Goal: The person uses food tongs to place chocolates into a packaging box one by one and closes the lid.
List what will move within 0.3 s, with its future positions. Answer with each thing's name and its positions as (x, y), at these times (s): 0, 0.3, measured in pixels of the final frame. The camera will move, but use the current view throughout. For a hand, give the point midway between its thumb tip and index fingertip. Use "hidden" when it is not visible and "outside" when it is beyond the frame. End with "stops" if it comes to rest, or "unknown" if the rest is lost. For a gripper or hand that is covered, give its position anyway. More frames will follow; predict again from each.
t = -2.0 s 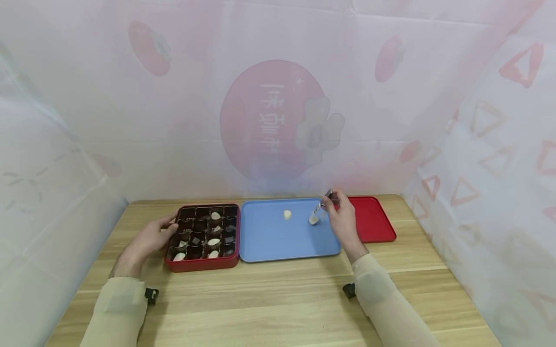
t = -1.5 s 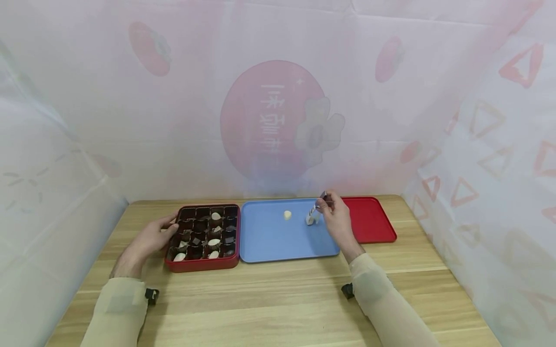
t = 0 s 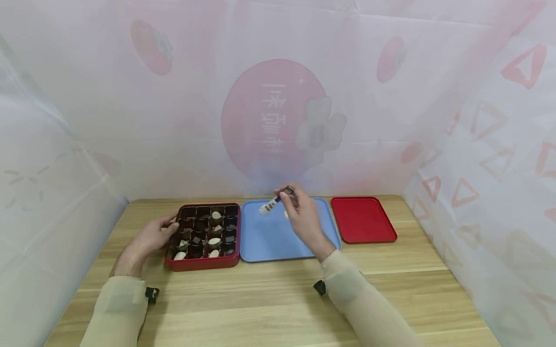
small metal food tongs: (275, 200) (255, 201)
white heart-shaped chocolate: (263, 210) (243, 211)
right hand: (272, 192) (254, 193)

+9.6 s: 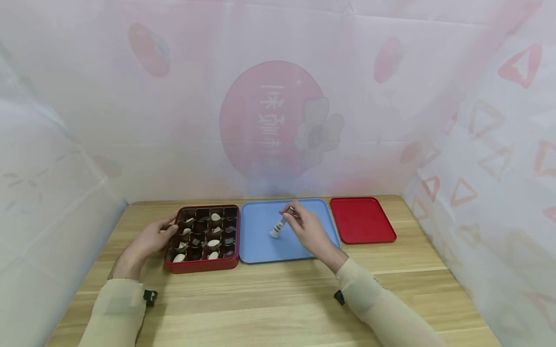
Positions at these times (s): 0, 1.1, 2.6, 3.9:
small metal food tongs: (281, 222) (294, 239) stops
red square box lid: (362, 220) (362, 220) (363, 218) (281, 193)
left hand: (172, 218) (172, 219) (172, 219) (192, 207)
right hand: (276, 214) (301, 244) (343, 238) (302, 196)

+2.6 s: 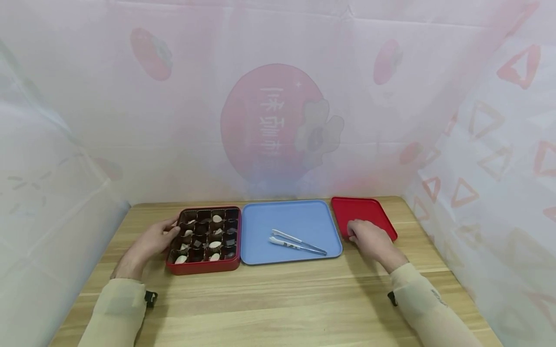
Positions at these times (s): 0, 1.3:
red square box lid: (364, 219) (282, 195)
left hand: (174, 220) (194, 208)
right hand: (344, 239) (303, 197)

